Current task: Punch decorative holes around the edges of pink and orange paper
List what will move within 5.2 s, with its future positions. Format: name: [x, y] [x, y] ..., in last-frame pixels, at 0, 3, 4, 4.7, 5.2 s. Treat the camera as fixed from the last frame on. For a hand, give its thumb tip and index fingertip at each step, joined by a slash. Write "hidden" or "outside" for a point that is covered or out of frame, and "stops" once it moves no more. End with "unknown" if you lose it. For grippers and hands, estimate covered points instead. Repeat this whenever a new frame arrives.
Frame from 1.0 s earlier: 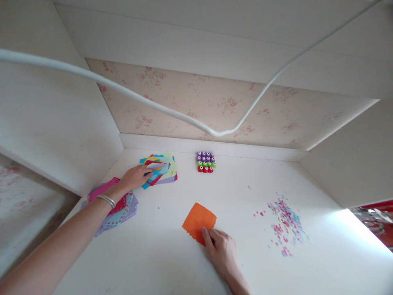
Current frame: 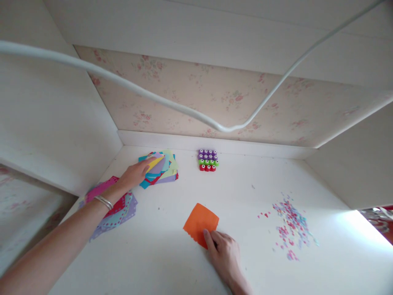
left hand: [150, 168]/[155, 162] [161, 168]/[163, 168] [152, 166]/[151, 166] [154, 173]/[156, 168] [153, 169]/[156, 167]

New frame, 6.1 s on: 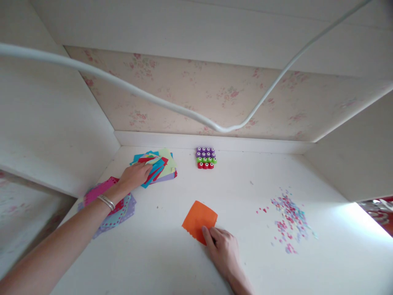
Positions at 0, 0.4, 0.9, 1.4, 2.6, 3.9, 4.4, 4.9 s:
right hand: [205, 228]/[211, 247] [205, 228]/[211, 246] [205, 228]/[211, 247] [206, 228]/[211, 246] [206, 228]/[210, 246] [207, 229]/[211, 247] [219, 210]/[213, 210] [216, 171]/[211, 164]

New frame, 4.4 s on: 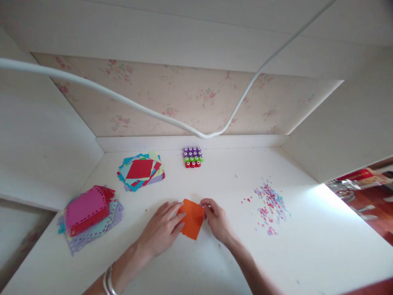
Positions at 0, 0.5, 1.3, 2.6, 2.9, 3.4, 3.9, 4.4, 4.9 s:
orange paper square: [192, 219] [189, 214] [194, 219] [193, 214] [196, 217] [195, 216] [195, 216] [201, 225] [201, 225]
red craft punch: [198, 164] [199, 164] [211, 204] stops
left hand: [180, 221]/[185, 213] [185, 224]/[184, 212] [189, 225]/[189, 209] [189, 220]/[191, 207] [193, 221]/[196, 214] [193, 218]/[196, 212] [194, 217]/[194, 209] [172, 192]/[172, 187] [149, 165]/[140, 159]
right hand: [205, 205]/[200, 206] [202, 169]/[197, 163] [213, 206]/[212, 201] [211, 206]/[207, 200] [211, 206]/[208, 201] [212, 206]/[209, 201] [213, 205]/[210, 201] [211, 207]/[207, 202] [205, 244]/[198, 237]

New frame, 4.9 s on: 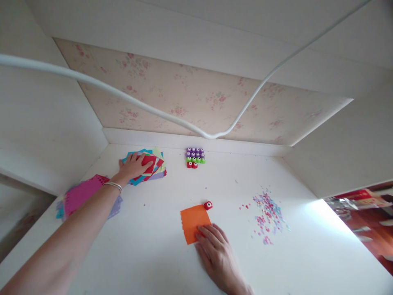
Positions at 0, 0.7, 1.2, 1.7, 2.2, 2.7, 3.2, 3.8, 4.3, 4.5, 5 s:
orange paper square: [195, 223] [195, 223] [195, 223] [195, 223] [195, 223] [195, 223] [208, 222] [205, 222] stops
red craft punch: [208, 205] [208, 205] [210, 205] [214, 207] [220, 213] [223, 210] [221, 211] [218, 209] stops
stack of plain colored paper squares: [146, 166] [161, 220] [161, 220] [160, 220] [159, 219] [149, 218] stops
stack of hole-punched papers with pink top sheet: [88, 199] [88, 199] [80, 209] [77, 212] stops
left hand: [152, 161]/[144, 154] [137, 209]/[136, 196] [95, 227]/[99, 213] [192, 243]/[198, 233] [183, 226]/[186, 212] [170, 228]/[174, 216] [201, 227]/[202, 210] [198, 225]/[202, 206] [199, 225]/[205, 216] [198, 221]/[205, 219] [198, 218]/[203, 216]
right hand: [202, 245]/[195, 238] [213, 224]/[208, 217] [213, 216]/[210, 204] [216, 210]/[212, 203] [213, 223]/[209, 211] [219, 217]/[215, 207] [223, 215]/[218, 208] [218, 214]/[216, 206] stops

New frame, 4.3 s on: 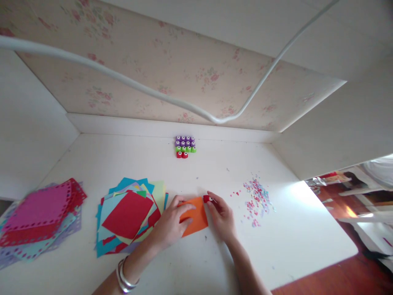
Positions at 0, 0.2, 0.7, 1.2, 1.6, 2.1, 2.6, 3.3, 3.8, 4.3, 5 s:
orange paper square: [194, 216] [195, 218] [194, 217] [194, 217] [194, 218] [194, 219] [194, 218] [128, 220] [150, 216] [198, 216] [198, 217]
stack of plain colored paper squares: [130, 216] [130, 216] [130, 216] [130, 216] [130, 216] [130, 216] [130, 216] [130, 216] [153, 218] [149, 215] [149, 215]
left hand: [189, 218]/[196, 208] [189, 214]/[196, 210] [188, 211]/[194, 208] [189, 211]/[194, 208] [189, 211]/[194, 208] [189, 211]/[194, 208] [189, 210]/[195, 208] [120, 210]/[122, 204] [143, 207]/[145, 200] [194, 203]/[197, 199] [195, 202]/[198, 202]

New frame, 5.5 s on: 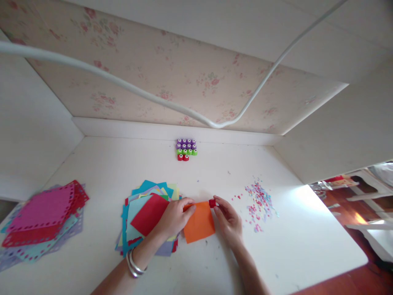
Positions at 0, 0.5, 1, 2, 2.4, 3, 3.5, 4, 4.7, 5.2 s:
red craft punch: [212, 203] [212, 203] [212, 204] [209, 205] [209, 205] [206, 207] [206, 208] [204, 207] [203, 207] hidden
left hand: [195, 205]/[198, 205] [195, 205]/[199, 207] [195, 205]/[198, 206] [194, 205]/[198, 207] [194, 205]/[196, 205] [195, 208]/[200, 204] [203, 237]/[203, 221] stops
right hand: [216, 208]/[214, 201] [215, 208]/[213, 201] [215, 209]/[212, 203] [212, 210]/[209, 205] [212, 210]/[208, 206] [210, 210]/[207, 206] [212, 211]/[208, 206] [209, 199]/[205, 195] [206, 201]/[201, 197] [205, 203]/[201, 195]

